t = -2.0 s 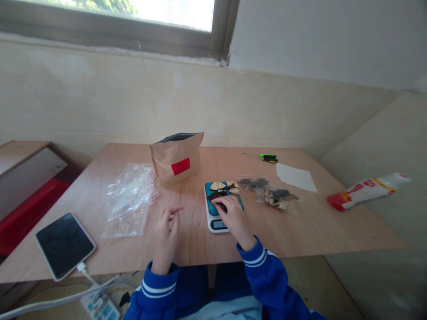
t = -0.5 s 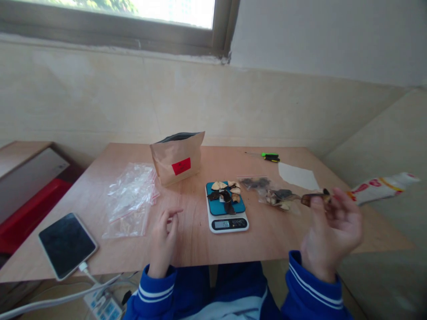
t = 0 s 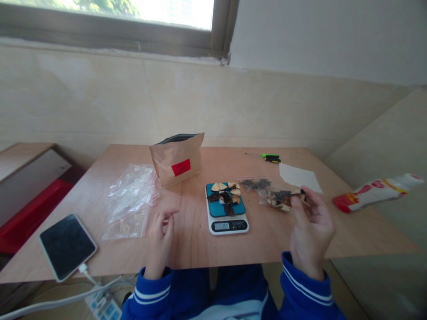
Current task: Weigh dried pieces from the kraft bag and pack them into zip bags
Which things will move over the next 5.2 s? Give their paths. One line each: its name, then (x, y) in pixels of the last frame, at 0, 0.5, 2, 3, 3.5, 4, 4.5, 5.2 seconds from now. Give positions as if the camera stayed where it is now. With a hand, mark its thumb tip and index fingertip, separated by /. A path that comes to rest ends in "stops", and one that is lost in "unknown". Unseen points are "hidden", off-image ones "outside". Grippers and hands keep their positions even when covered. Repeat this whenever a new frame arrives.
clear zip bag with red seal: (125, 223) (125, 223) (125, 223) (195, 200) (205, 198) (201, 200) (204, 199) (192, 201)
brown dried piece: (296, 196) (180, 126) hidden hidden hidden hidden hidden hidden
bunch of dark dried pieces: (219, 196) (219, 196) (219, 196) (219, 196) (226, 202) (226, 200) (237, 191) (194, 200)
left hand: (172, 216)/(177, 213) (162, 218)/(166, 213) (145, 218)/(141, 216) (184, 203)/(185, 198) (191, 194)/(194, 202) (188, 195)/(192, 202) (193, 196)/(196, 204) (176, 199)/(180, 202)
right hand: (290, 194)/(301, 186) (176, 127)/(175, 122) (209, 164)/(199, 162) (225, 205)/(227, 191) (222, 207)/(222, 197) (224, 207)/(221, 193) (231, 192)/(231, 179) (214, 197)/(208, 184)

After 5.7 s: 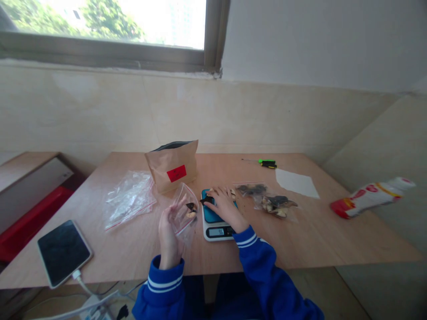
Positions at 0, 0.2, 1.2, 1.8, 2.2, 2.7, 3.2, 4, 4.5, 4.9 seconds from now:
clear zip bag with red seal: (185, 213) (185, 211) (185, 212) (175, 208) (176, 210) (180, 212) (187, 212) (200, 223) (217, 217) (214, 223)
bunch of dark dried pieces: (191, 209) (190, 212) (187, 215) (174, 216) (176, 217) (179, 220) (185, 220) hidden hidden hidden
flat black dried piece: (207, 201) (204, 202) (199, 227) (199, 227) (198, 220) (182, 228) hidden hidden hidden hidden
pale dried pieces: hidden hidden hidden (175, 206) (176, 207) (180, 209) (188, 209) hidden hidden hidden
cream and dark dried pieces: (232, 194) (232, 194) (232, 194) (232, 194) (232, 194) (232, 194) (230, 193) (205, 223) hidden hidden
left hand: (173, 205)/(176, 207) (172, 205)/(175, 207) (175, 204)/(178, 205) (162, 203)/(165, 204) (162, 203)/(165, 205) (167, 204)/(169, 206) (175, 203)/(177, 207) (193, 206)/(194, 212) (195, 214)/(202, 205) (185, 210)/(189, 207)
right hand: (205, 203)/(206, 195) (206, 205)/(204, 200) (212, 197)/(206, 192) (203, 201)/(201, 197) (196, 223)/(199, 214) (200, 198)/(198, 183) (228, 196)/(225, 187) (217, 205)/(213, 192) (242, 200)/(242, 210) (241, 209)/(240, 220)

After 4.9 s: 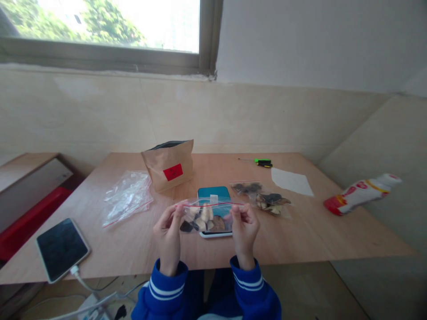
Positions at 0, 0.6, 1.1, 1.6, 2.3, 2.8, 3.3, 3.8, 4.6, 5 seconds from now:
clear zip bag with red seal: (207, 219) (206, 221) (209, 220) (204, 221) (202, 230) (198, 232) (196, 232) (199, 233) (196, 231) (194, 226)
left hand: (180, 206)/(185, 204) (173, 207)/(178, 205) (179, 208)/(178, 212) (171, 208)/(171, 214) (194, 222)/(194, 216) (192, 219)/(192, 219) (193, 221)/(194, 221) (195, 223)/(196, 221) (192, 220)/(192, 226) (182, 215)/(182, 218)
right hand: (234, 204)/(233, 216) (236, 206)/(229, 210) (239, 206)/(232, 208) (237, 208)/(231, 214) (211, 212)/(203, 221) (194, 218)/(193, 213) (199, 212)/(197, 219) (205, 214)/(200, 222) (204, 215)/(197, 223) (199, 217)/(195, 216)

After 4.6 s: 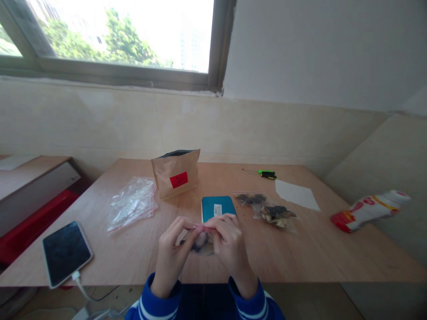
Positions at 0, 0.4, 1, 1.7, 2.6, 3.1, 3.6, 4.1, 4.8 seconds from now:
clear zip bag with red seal: (202, 240) (199, 234) (201, 233) (205, 234) (202, 238) (204, 237) (199, 241) (205, 242) (288, 237)
left hand: (197, 228)/(197, 234) (188, 222)/(187, 225) (194, 223)/(192, 226) (202, 226)/(202, 229) (194, 227)/(193, 228) (192, 226)/(193, 230) (174, 225)/(177, 231) (177, 220)/(179, 222) (185, 218)/(191, 218)
right hand: (210, 223)/(203, 232) (204, 225)/(200, 225) (209, 225)/(205, 212) (213, 221)/(208, 228) (213, 228)/(206, 226) (217, 226)/(210, 227) (221, 227)/(215, 235) (227, 234)/(218, 230) (299, 235)/(301, 237)

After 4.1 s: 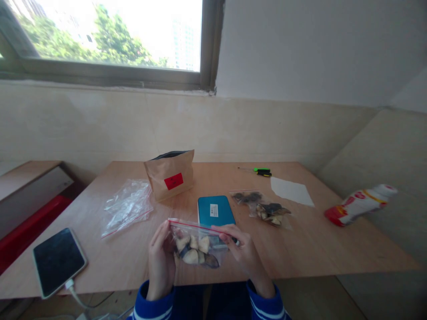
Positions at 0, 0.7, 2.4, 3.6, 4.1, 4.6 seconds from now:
kraft paper bag with red label: (171, 174) (171, 174) (170, 202) (175, 201) (178, 200) (178, 199)
clear zip bag with red seal: (199, 244) (283, 234) (279, 236) stops
left hand: (171, 223)/(174, 224) (179, 220)/(186, 220) (181, 220)/(187, 219) (184, 221)/(179, 207) (187, 224)/(184, 209) (184, 222)/(180, 208)
right hand: (222, 235)/(213, 230) (294, 231)/(296, 233) (162, 200)/(154, 195) (169, 213)/(165, 217) (171, 214)/(155, 210) unknown

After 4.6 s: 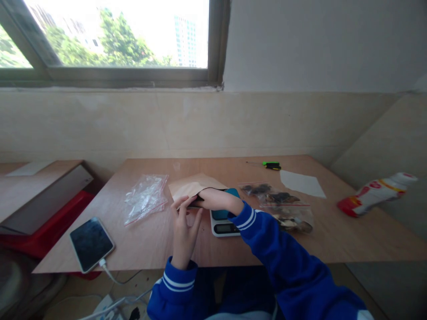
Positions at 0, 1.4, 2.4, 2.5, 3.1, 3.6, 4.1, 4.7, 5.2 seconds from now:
kraft paper bag with red label: (192, 189) (194, 181) (194, 183) (194, 184) (187, 185) (188, 186) (187, 186) (193, 179) (194, 174)
dark brown curled dried pieces: hidden hidden hidden hidden hidden hidden hidden (211, 171) (222, 161)
left hand: (199, 210)/(195, 197) (186, 188)/(183, 178) (186, 191)/(184, 181) (186, 191)/(184, 182) (187, 195)/(188, 194) (194, 202)/(197, 200) (192, 201)/(191, 189) (189, 185)/(188, 176) (185, 177)/(185, 170)

